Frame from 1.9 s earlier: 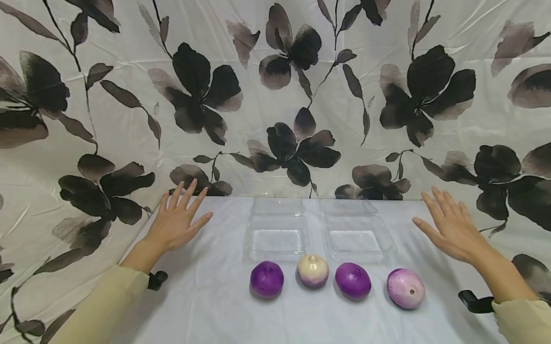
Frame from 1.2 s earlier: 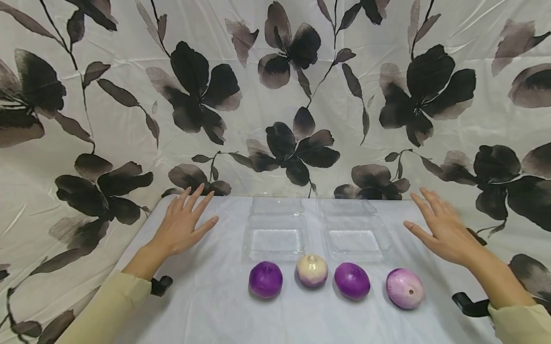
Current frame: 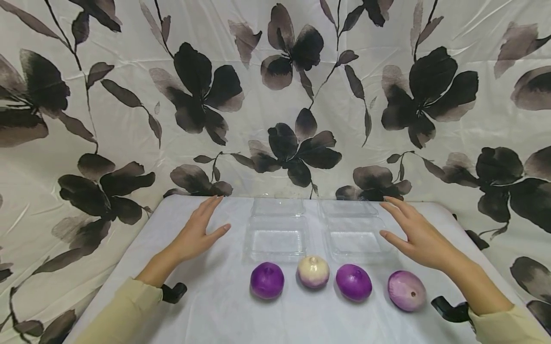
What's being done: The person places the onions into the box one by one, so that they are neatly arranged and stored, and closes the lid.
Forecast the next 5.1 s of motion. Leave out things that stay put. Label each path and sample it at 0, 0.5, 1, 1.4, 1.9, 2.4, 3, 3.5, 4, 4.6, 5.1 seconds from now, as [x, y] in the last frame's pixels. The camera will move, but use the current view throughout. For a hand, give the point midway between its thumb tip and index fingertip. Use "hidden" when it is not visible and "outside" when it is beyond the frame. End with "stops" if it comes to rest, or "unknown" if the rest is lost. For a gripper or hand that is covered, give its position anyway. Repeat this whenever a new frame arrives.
left hand: [220, 209] [221, 211] [228, 218] [234, 221] [237, 223] [238, 225] stops
right hand: [370, 216] [349, 222] [324, 234] [306, 242] [284, 254] [267, 265] [260, 271] [256, 275] [257, 277] stops

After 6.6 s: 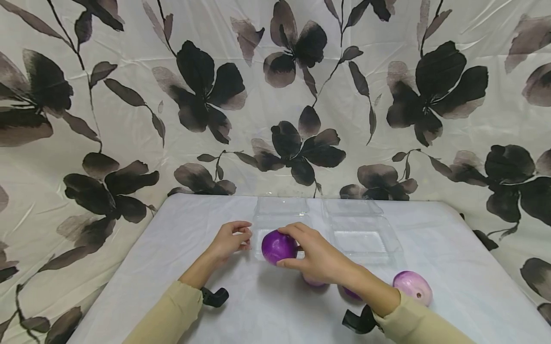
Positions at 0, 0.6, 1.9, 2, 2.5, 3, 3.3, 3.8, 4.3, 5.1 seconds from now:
dark purple onion: [280, 248] [280, 224] [268, 228] [267, 229] [266, 234] [267, 238] stops
right hand: [269, 246] [269, 223] [259, 228] [258, 228] [258, 232] [260, 237] [261, 236] [267, 230] [277, 224] [297, 233]

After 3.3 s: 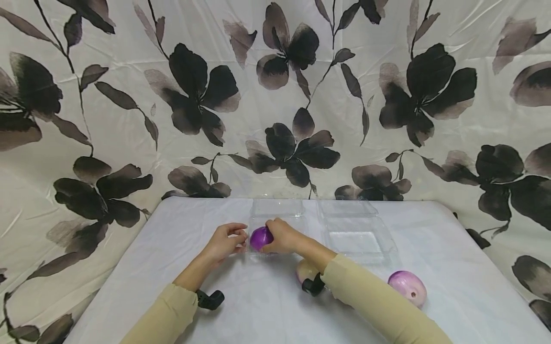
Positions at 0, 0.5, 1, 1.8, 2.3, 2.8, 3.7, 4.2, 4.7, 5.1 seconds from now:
right hand: [256, 239] [262, 232] [271, 226] [291, 235] [301, 246] [304, 258] [301, 270] stops

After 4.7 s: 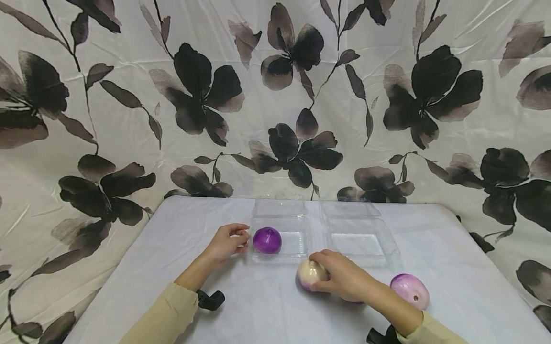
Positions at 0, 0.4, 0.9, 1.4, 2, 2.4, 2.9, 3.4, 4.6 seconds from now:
cream-white onion with purple base: [313, 275] [312, 275] [309, 273] [305, 260] [300, 240] [299, 236] [298, 236] [295, 238] [294, 239]
right hand: [301, 271] [302, 273] [297, 272] [295, 260] [291, 238] [288, 233] [285, 234] [292, 236] [301, 235]

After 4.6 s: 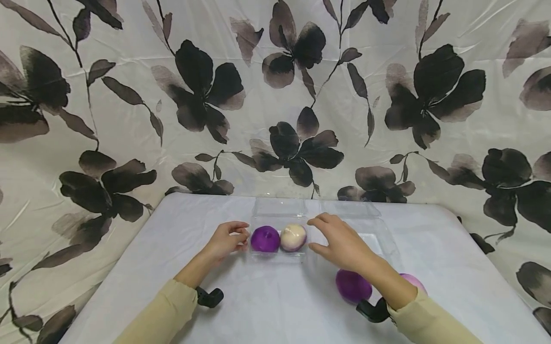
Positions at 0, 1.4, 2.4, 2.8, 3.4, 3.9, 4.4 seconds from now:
right hand: [301, 234] [303, 202] [301, 209] [301, 209] [297, 200] [298, 201] [300, 206]

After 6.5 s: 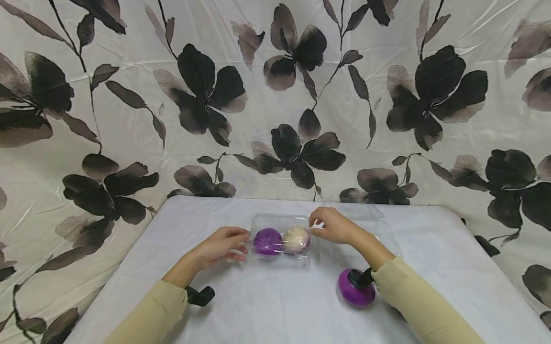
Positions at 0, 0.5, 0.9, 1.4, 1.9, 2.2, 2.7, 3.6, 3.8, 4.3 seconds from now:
right hand: [302, 228] [302, 225] [304, 231] [303, 246] stops

